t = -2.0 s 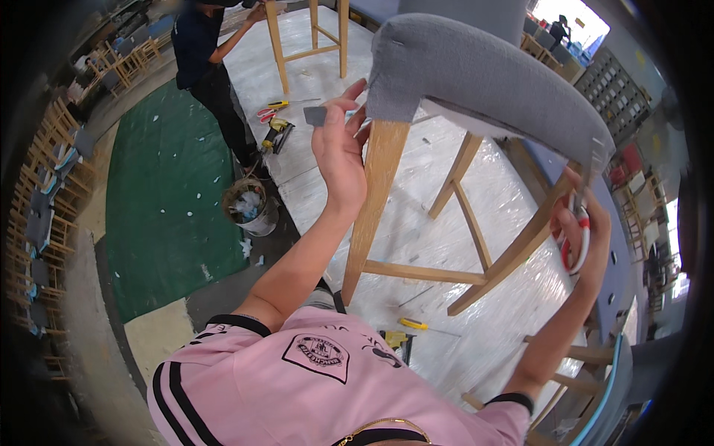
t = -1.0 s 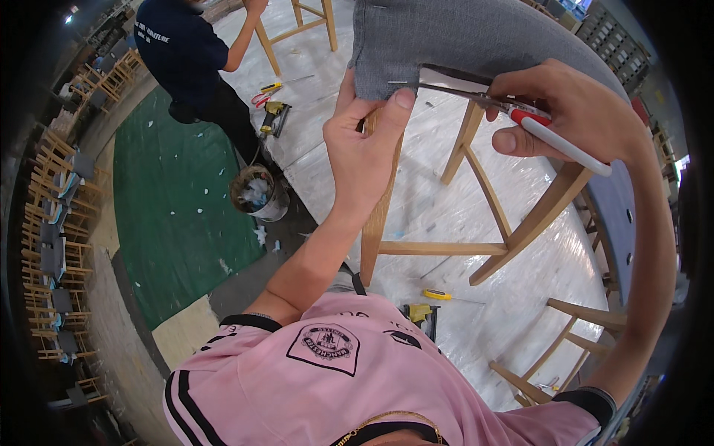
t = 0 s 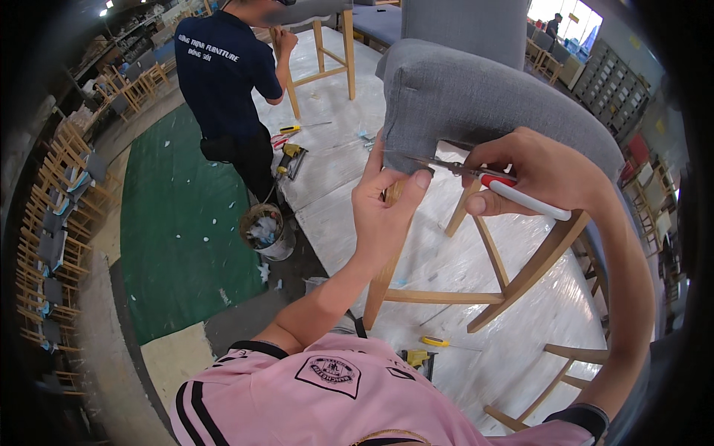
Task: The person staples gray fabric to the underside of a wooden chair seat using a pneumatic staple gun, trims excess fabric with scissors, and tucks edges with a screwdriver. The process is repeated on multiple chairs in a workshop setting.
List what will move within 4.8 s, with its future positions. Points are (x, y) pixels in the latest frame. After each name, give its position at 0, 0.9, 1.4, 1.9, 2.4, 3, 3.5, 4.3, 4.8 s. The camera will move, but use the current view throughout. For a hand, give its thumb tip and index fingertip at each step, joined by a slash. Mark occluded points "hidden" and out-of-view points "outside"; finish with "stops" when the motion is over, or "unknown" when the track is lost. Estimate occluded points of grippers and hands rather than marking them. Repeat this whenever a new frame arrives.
wooden chair with gray upholstery: (485, 123) (496, 140) (435, 108) (462, 85) (504, 103) (483, 112) (472, 116) (472, 109) (478, 120)
red and white scissors: (485, 178) (488, 250) (443, 385) (474, 358) (461, 361) stops
long yellow-handled screwdriver: (444, 343) (444, 343) (444, 343) (444, 343) (450, 341) (481, 271) (426, 221) (407, 206) (405, 230)
small gray fabric scrap: (408, 164) (446, 216) (435, 363) hidden hidden hidden hidden hidden hidden
left hand: (421, 178)/(419, 186) (402, 180)/(412, 190) (371, 24)/(391, 9) (375, 1)/outside (415, 19)/(427, 15) (426, 75)/(444, 31) (407, 90)/(448, 24) (396, 101)/(449, 41) (406, 107)/(450, 51)
right hand: (458, 216)/(483, 182) (460, 242)/(472, 214) (423, 383)/(427, 378) (455, 357)/(460, 357) (439, 332)/(442, 336) (463, 313)/(497, 302) (414, 293)/(445, 278) (405, 294)/(426, 283) (394, 280)/(419, 272)

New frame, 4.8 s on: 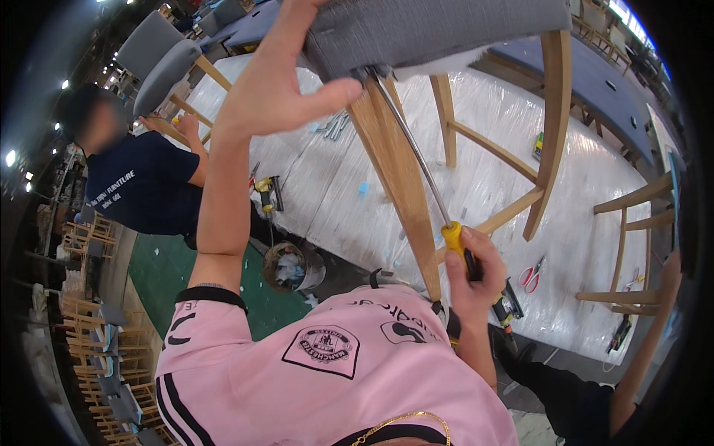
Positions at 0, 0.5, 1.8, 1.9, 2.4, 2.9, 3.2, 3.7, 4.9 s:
wooden chair with gray upholstery: (441, 45) (459, 36) (445, 41) (440, 44) (427, 46) (419, 40) (422, 42) (431, 43) (424, 42)
long yellow-handled screwdriver: (446, 219) (414, 47) (480, 174) (483, 192) (474, 209) (464, 195) (462, 208) (439, 219) (468, 212)
left hand: (353, 78)/outside (361, 37)/outside (349, 74)/outside (351, 76)/outside (338, 74)/outside (340, 72)/outside (337, 73)/outside (340, 78)/outside (342, 87)/outside
right hand: (446, 256)/(465, 233) (387, 96)/(438, 64) (482, 228)/(495, 192) (486, 248)/(501, 214) (485, 269)/(497, 238) (485, 268)/(501, 234) (475, 272)/(493, 240) (442, 255)/(453, 229) (476, 270)/(490, 236)

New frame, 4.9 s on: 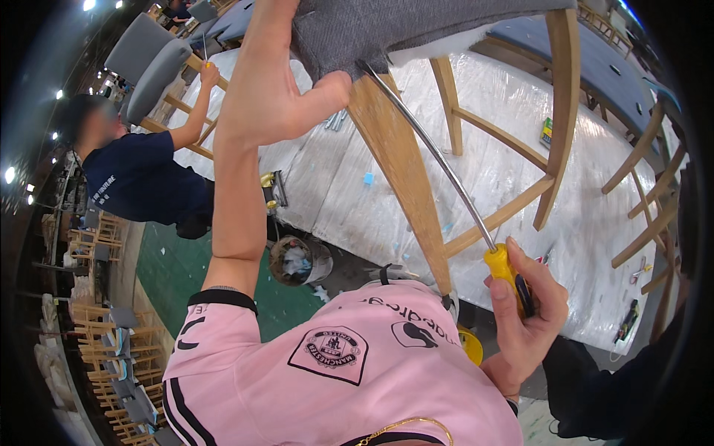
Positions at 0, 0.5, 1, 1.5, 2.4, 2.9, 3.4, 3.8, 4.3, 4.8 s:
wooden chair with gray upholstery: (435, 28) (450, 19) (445, 27) (468, 26) (442, 25) (439, 17) (433, 22) (420, 26) outside (386, 4)
long yellow-handled screwdriver: (491, 243) (446, 199) (483, 226) (446, 181) (473, 235) (443, 212) (446, 183) (492, 206) (516, 258) (463, 231)
left hand: (339, 84)/outside (347, 62)/outside (340, 61)/outside (355, 76)/outside outside outside outside outside outside outside
right hand: (490, 278)/(506, 243) (448, 232)/(461, 206) (482, 260)/(496, 229) (446, 208)/(458, 181) (476, 272)/(491, 239) (444, 249)/(458, 222) (445, 212)/(452, 183) (485, 221)/(481, 206) (512, 247)/(511, 248) (515, 223)/(520, 218)

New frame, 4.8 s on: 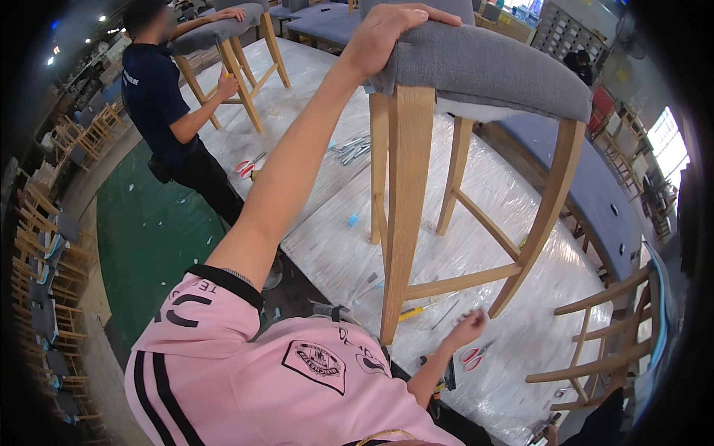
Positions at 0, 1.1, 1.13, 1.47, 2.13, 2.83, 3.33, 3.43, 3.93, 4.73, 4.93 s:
wooden chair with gray upholstery: (474, 95) (468, 100) (464, 101) (480, 98) (468, 112) (487, 109) (521, 118) (523, 108) (508, 97) (422, 110) (419, 111)
long yellow-handled screwdriver: (423, 309) (423, 309) (423, 309) (423, 309) (423, 309) (423, 309) (423, 309) (423, 309) (428, 301) (479, 282) (466, 272)
left hand: (435, 25)/(462, 21) (442, 44)/(469, 34) (445, 48)/(469, 34) (370, 7)/(434, 28) (387, 40)/(440, 52) (494, 151)/(542, 93) (454, 111)/(508, 58) (443, 103)/(491, 47) (454, 108)/(493, 44) (456, 118)/(500, 50) (470, 125)/(510, 59)
right hand: (472, 313)/(478, 311) (400, 117)/(409, 135) (400, 118)/(410, 137) (406, 117)/(418, 142) (377, 156)/(393, 174) (488, 166)/(503, 191) (473, 338)/(473, 338) (450, 338)/(451, 338) (403, 295)/(412, 291) (427, 328)/(451, 305) (435, 327)/(459, 306)

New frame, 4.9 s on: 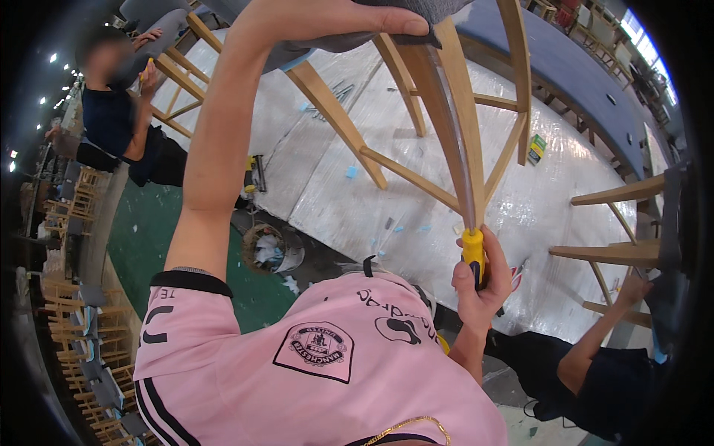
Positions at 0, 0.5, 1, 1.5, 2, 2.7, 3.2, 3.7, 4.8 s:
wooden chair with gray upholstery: (351, 39) (466, 43) (584, 91) (582, 110) (547, 68) (578, 82) (581, 89) (586, 95) (575, 85)
long yellow-handled screwdriver: (472, 227) (523, 233) (533, 274) (569, 292) (612, 294) (640, 281) (640, 282) (645, 287) (629, 281)
left hand: (417, 33)/outside (523, 96)/(573, 36) (625, 206)/(660, 155) (640, 195)/(657, 134) (638, 162)/(646, 102) (628, 155)/(658, 119) (622, 161)/(657, 124) (633, 163)/(662, 132) (656, 164)/(648, 136)
right hand: (460, 265)/(478, 234) (493, 230)/(489, 224) (472, 250)/(471, 249) (504, 278)/(504, 277) (578, 313)/(595, 301) (571, 290)/(588, 277) (561, 285)/(564, 262) (558, 286)/(564, 262) (539, 287)/(556, 277)

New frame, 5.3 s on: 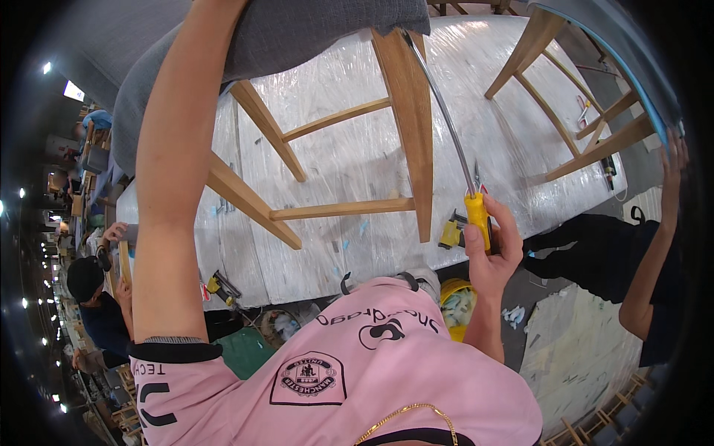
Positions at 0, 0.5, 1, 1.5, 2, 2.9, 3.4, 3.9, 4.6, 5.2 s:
wooden chair with gray upholstery: (245, 56) (249, 56) (254, 54) (263, 52) (287, 46) (287, 51) (328, 42) (337, 41) (322, 46) (315, 20)
long yellow-handled screwdriver: (472, 192) (455, 183) (443, 149) (448, 163) (481, 189) (470, 188) (445, 151) (449, 168) (439, 159) (446, 168)
left hand: outside outside (412, 2)/outside (400, 29)/outside (453, 7)/(433, 1) outside (420, 33)/(432, 11) (433, 10)/(419, 6) (454, 6)/(431, 14) (362, 8)/outside
right hand: (465, 225)/(481, 198) (451, 215)/(466, 189) (437, 176)/(451, 157) (447, 192)/(458, 169) (472, 222)/(490, 197) (470, 216)/(481, 192) (444, 174)/(454, 154) (451, 190)/(462, 166) (439, 180)/(451, 160) (463, 182)/(449, 163)

